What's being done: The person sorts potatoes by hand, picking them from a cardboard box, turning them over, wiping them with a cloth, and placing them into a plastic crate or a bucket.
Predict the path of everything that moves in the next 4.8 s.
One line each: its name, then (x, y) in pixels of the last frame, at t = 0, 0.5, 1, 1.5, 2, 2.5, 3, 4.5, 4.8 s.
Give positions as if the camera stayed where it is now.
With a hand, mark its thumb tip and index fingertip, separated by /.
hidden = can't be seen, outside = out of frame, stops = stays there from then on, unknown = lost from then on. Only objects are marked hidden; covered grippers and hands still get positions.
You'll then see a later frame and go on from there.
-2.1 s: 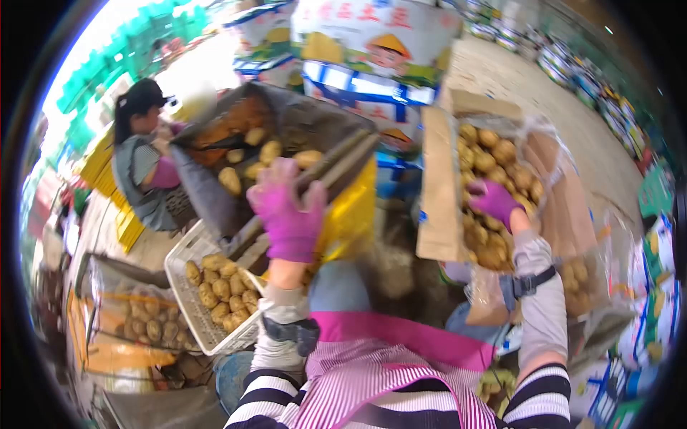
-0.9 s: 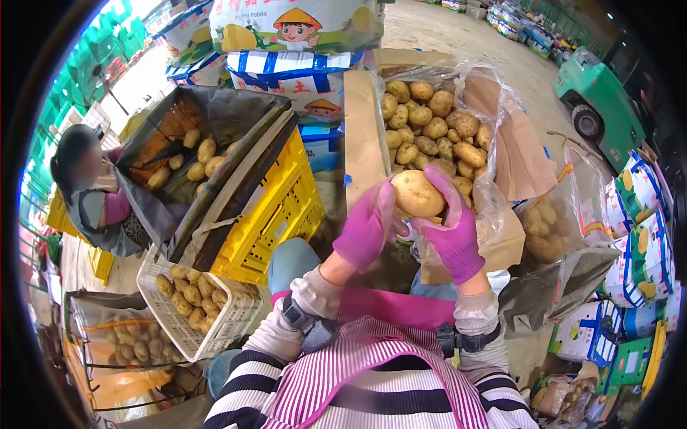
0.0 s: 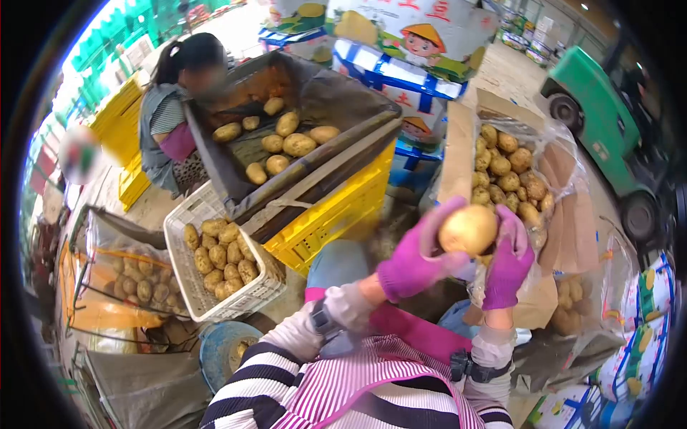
oval yellow potato: hidden hidden hidden hidden hidden (490, 218) (466, 236) hidden hidden
speckled potato: hidden hidden hidden hidden hidden (483, 254) (452, 277) (458, 229) (448, 225)
left hand: (466, 258)/(458, 201) (304, 157)/(290, 146) (310, 152)/(301, 137) (311, 151)/(302, 135) (313, 155)/(304, 141) (455, 236)/(460, 213) (459, 233)/(462, 212) (459, 254)/(452, 198) (436, 222)/(444, 226)
right hand: (506, 220)/(502, 207) (487, 178)/(495, 175) (475, 191)/(494, 179) (465, 198)/(465, 174) (472, 216)/(474, 199) (493, 239)/(479, 199) (465, 251)/(463, 226) (464, 241)/(473, 210) (446, 244)/(457, 213)

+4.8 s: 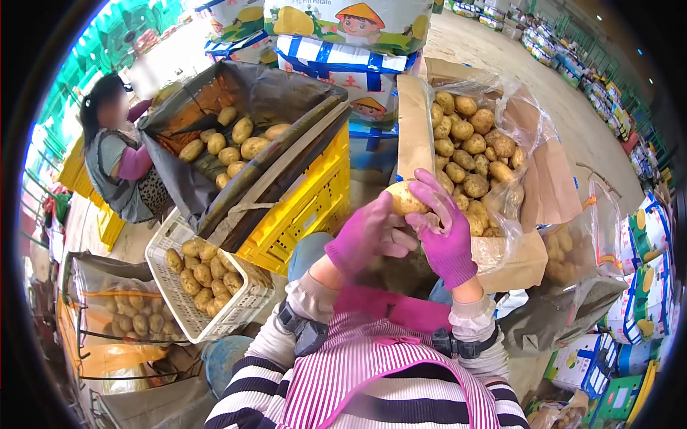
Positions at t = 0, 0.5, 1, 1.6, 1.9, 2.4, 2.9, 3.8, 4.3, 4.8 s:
speckled potato: (407, 198) (392, 204) (389, 226) (205, 242) (86, 390) hidden hidden hidden hidden hidden
large yellow potato: hidden hidden hidden hidden hidden hidden hidden (461, 175) (422, 205) (431, 207)
left hand: (392, 197)/(405, 200) (395, 227)/(385, 180) (385, 245)/(388, 199) (199, 261)/(198, 214) (85, 399)/(79, 387) (237, 226)/(242, 198) (441, 230)/(443, 204) (439, 209)/(432, 176) (412, 198)/(404, 180) (398, 185)/(408, 182)
right hand: (408, 218)/(413, 184) (398, 207)/(407, 180) (420, 197)/(411, 196) (448, 202)/(457, 186) (443, 211)/(450, 201) (473, 236)/(477, 220) (463, 150)/(469, 138) (472, 203)/(464, 149) (428, 225)/(439, 184) (442, 227)/(451, 183)

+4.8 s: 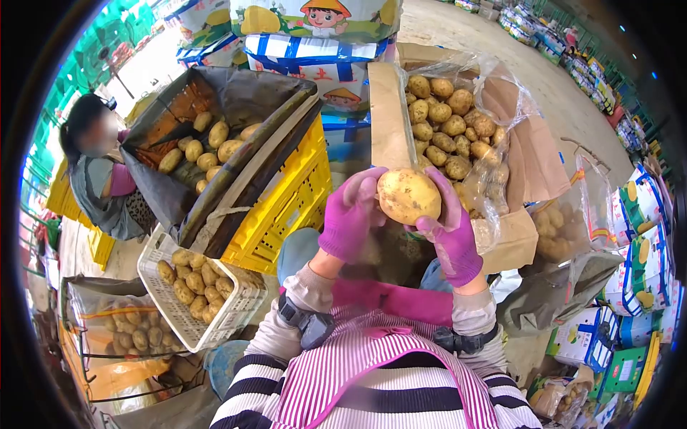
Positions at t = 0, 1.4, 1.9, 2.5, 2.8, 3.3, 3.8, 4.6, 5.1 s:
long yellow potato: hidden hidden hidden hidden hidden (434, 110) (422, 190) (415, 201) (248, 124)
long dirt-speckled potato: hidden hidden hidden hidden hidden (440, 130) (427, 218) (426, 238) (431, 211)
left hand: (372, 177)/(383, 172) (229, 151)/(210, 133) (244, 152)/(229, 137) (242, 150)/(232, 135) (244, 150)/(232, 136) (244, 148)/(232, 136) (407, 199)/(401, 172) (387, 202)/(398, 178) (220, 142)/(251, 120)
right hand: (421, 218)/(429, 170) (477, 125)/(477, 115) (410, 124)/(414, 102) (414, 116)/(423, 108) (412, 120)/(427, 119) (439, 109)/(429, 112) (426, 206)/(415, 176) (446, 215)/(433, 184) (456, 204)/(439, 180)

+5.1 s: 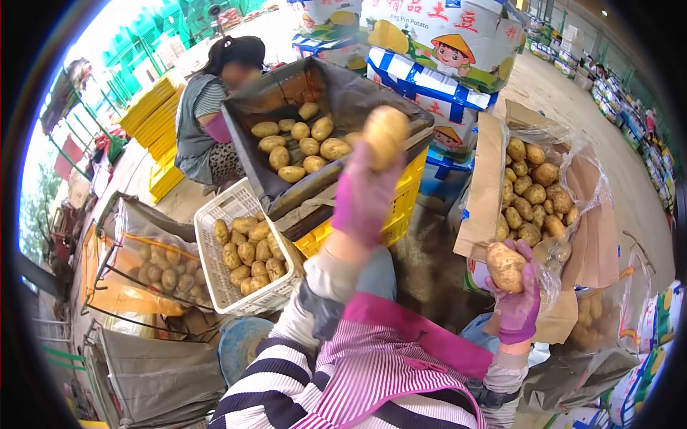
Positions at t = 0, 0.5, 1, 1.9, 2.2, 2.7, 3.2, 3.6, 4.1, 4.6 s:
long dirt-speckled potato: (506, 267) (503, 249) (492, 251) (363, 116) hidden hidden hidden hidden hidden hidden
plump speckled potato: hidden hidden hidden hidden hidden hidden (539, 148) (530, 225) (535, 277) (535, 284)
left hand: (358, 141)/(385, 132) (496, 260)/(494, 233) (477, 225)/(479, 216) (346, 126)/(367, 118) (363, 134)/(347, 110) (370, 150)/(361, 138) (380, 143)/(372, 123) (525, 227)/(516, 206) (526, 268)/(519, 256) (530, 277)/(526, 259)
right hand: (529, 267)/(520, 242) (537, 258)/(524, 233) (513, 260)/(511, 238) (538, 251)/(533, 240) (568, 214)/(570, 204) (508, 149)/(519, 137) (546, 149)/(540, 136) (535, 249)/(546, 210) (553, 294)/(537, 263) (530, 309)/(554, 265)

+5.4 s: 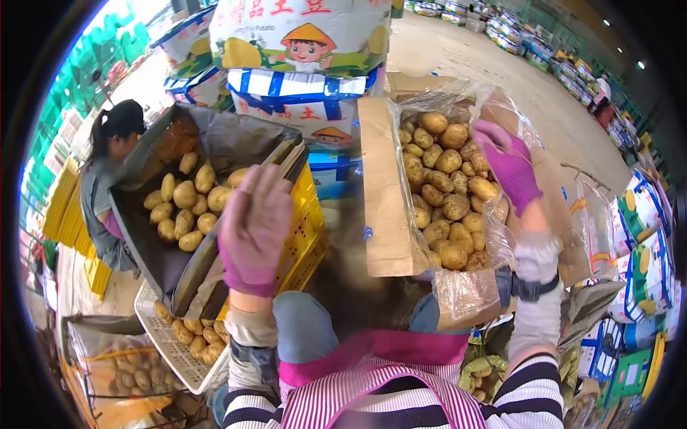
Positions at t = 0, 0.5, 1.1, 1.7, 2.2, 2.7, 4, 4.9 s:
large blotchy potato: hidden hidden (448, 195) (397, 230) (376, 232) hidden (240, 206) hidden
left hand: (235, 192)/(257, 168) (373, 230)/(354, 190) (372, 222)/(361, 188) (378, 245)/(375, 222) (315, 254)/(339, 223) (303, 186)/(312, 166) (366, 215)/(360, 199) (346, 214)/(341, 193)
right hand: (478, 138)/(476, 125) (426, 129)/(441, 110) (462, 229)/(451, 175) (400, 272)/(420, 217) (416, 227)/(408, 209) (462, 183)/(452, 169) (417, 148)/(422, 137) (445, 156)/(439, 146)

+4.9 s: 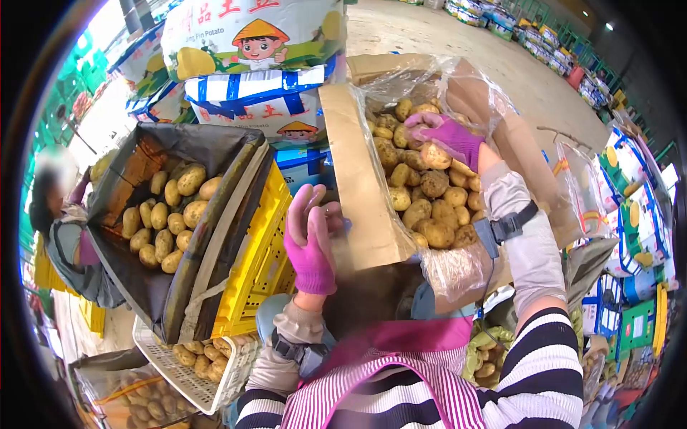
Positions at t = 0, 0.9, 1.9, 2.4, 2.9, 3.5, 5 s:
round golden potato: (435, 154) (311, 173) (304, 218) (359, 259) (115, 410) hidden hidden
left hand: (319, 210)/(312, 188) (293, 184)/(301, 158) (294, 221)/(321, 204) (376, 283)/(327, 234) (126, 421)/(102, 402) (125, 375)/(112, 343) (386, 255)/(391, 229)
right hand: (416, 133)/(408, 124) (390, 182)/(399, 172) (504, 299)/(495, 296) (540, 299)/(540, 289) (423, 268)/(431, 233) (457, 274)/(456, 230) (397, 116)/(393, 115)

